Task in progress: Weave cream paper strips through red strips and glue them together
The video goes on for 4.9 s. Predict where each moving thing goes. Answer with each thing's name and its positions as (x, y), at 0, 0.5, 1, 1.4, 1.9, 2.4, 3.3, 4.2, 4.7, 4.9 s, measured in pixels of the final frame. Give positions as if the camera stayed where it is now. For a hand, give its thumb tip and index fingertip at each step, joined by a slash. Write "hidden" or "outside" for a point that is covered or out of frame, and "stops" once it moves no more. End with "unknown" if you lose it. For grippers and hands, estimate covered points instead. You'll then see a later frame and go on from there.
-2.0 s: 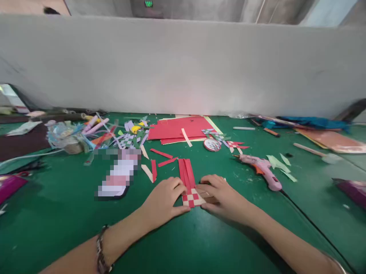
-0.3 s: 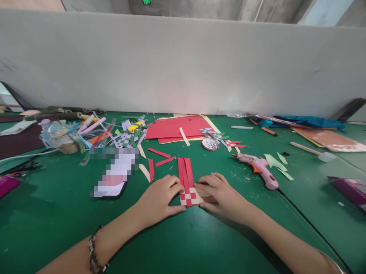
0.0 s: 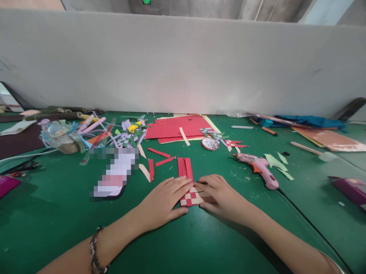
pink hot glue gun: (259, 165) (259, 165) (259, 165) (259, 165) (259, 165) (259, 165) (263, 162) (226, 188) stops
left hand: (187, 210)/(194, 186) (190, 239)/(198, 198) (190, 249)/(198, 201) (186, 249)/(195, 205) (184, 247)/(193, 207) (195, 207)/(190, 209) (186, 197)/(191, 208) (184, 194)/(182, 214) stops
right hand: (200, 204)/(192, 188) (204, 192)/(199, 186) (205, 189)/(208, 191) (214, 180)/(214, 179) (219, 198)/(210, 200) (203, 186)/(204, 194) (268, 170)/(268, 172) (232, 202)/(234, 190) (236, 202)/(232, 191) (239, 202)/(235, 192)

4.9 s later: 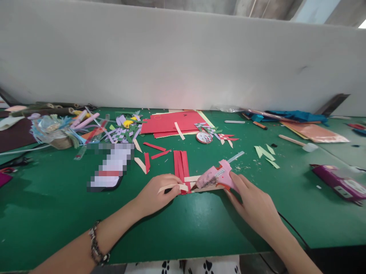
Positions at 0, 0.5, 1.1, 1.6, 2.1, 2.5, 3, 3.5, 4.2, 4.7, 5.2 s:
pink hot glue gun: (220, 176) (231, 175) (244, 175) (242, 174) (242, 168) (223, 174) (221, 174) (234, 174) (234, 172) (248, 173) (253, 174)
left hand: (179, 184)/(178, 200) (180, 184)/(179, 201) (179, 184)/(177, 200) (180, 185)/(178, 200) (180, 185)/(180, 199) (179, 186)/(179, 200) (179, 186)/(179, 198) (180, 186)/(179, 199) (183, 186)/(184, 197) stops
right hand: (229, 187)/(226, 180) (240, 187)/(237, 179) (255, 190)/(252, 184) (253, 188)/(251, 184) (246, 184)/(250, 175) (229, 187)/(232, 177) (232, 188)/(232, 178) (246, 188)/(243, 178) (247, 187)/(245, 176) (263, 189)/(259, 184) (271, 189)/(265, 181)

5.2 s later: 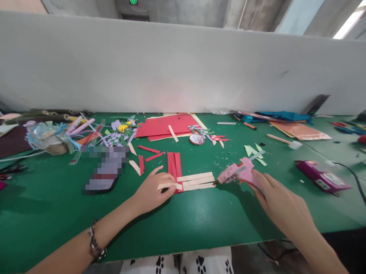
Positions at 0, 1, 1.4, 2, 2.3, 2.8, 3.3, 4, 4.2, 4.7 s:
pink hot glue gun: (241, 171) (257, 161) (261, 163) stops
left hand: (175, 185)/(177, 194) (178, 190)/(178, 196) (177, 196)/(173, 197) (173, 203)/(180, 194) (175, 204)/(181, 193) stops
right hand: (255, 184)/(250, 177) (246, 166)/(250, 160) (175, 184)/(175, 187) (210, 178)/(208, 178) (213, 180)/(211, 180) (214, 181)/(211, 183) (218, 178)/(214, 181) (191, 205)/(190, 189) (205, 200)/(203, 188) (192, 206)/(191, 191)

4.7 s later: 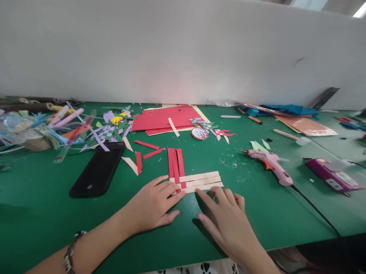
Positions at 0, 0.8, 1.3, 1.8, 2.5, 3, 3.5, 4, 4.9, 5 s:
left hand: (179, 208)/(184, 196) (179, 208)/(184, 195) (179, 207)/(184, 195) (178, 209)/(184, 194) (177, 193)/(179, 180) (174, 193)/(178, 185) (175, 194)/(178, 183) (172, 198)/(176, 188) (174, 193)/(184, 187) (174, 194)/(184, 187)
right hand: (198, 211)/(195, 193) (195, 215)/(194, 190) (197, 212)/(198, 190) (179, 221)/(184, 191) (180, 219)/(183, 191) (180, 219)/(182, 190) (181, 218)/(182, 192) (178, 218)/(179, 191) (206, 191)/(197, 179) (201, 190)/(194, 182)

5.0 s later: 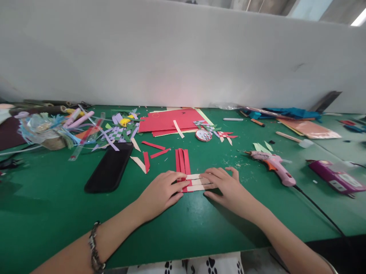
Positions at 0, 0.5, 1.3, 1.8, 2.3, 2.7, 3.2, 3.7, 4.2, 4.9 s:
left hand: (180, 191)/(190, 185) (182, 193)/(190, 185) (183, 191)/(187, 178) (182, 191)/(187, 182) (182, 192)/(188, 186) (107, 163)/(106, 153) unknown
right hand: (206, 189)/(199, 181) (205, 187)/(199, 185) (203, 189)/(194, 177) (203, 188)/(195, 182) (203, 188)/(196, 183) (205, 189)/(197, 182) (206, 188)/(200, 184) (208, 189)/(201, 182) (206, 191)/(195, 183) (212, 183)/(204, 186)

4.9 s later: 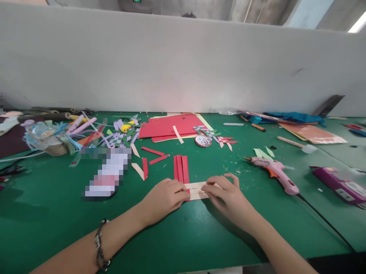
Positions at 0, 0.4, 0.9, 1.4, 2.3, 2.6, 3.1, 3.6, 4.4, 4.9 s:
pink hot glue gun: (276, 169) (276, 169) (276, 169) (276, 169) (276, 169) (276, 169) (276, 169) (276, 169) (273, 166) (262, 164)
left hand: (186, 197)/(188, 202) (184, 198)/(189, 201) (182, 198)/(189, 200) (182, 198)/(188, 201) (183, 202)/(189, 203) (183, 201)/(189, 203) (186, 199)/(188, 200) (195, 191)/(188, 199) (183, 184)/(188, 197) (179, 185)/(185, 202)
right hand: (210, 191)/(202, 194) (204, 200)/(192, 200) (212, 207)/(205, 199) (226, 208)/(218, 198) (231, 190)/(219, 181) (214, 190)/(210, 189) (213, 181)/(214, 190) (196, 185)/(201, 195) (279, 173)/(278, 181) (255, 181)/(264, 177)

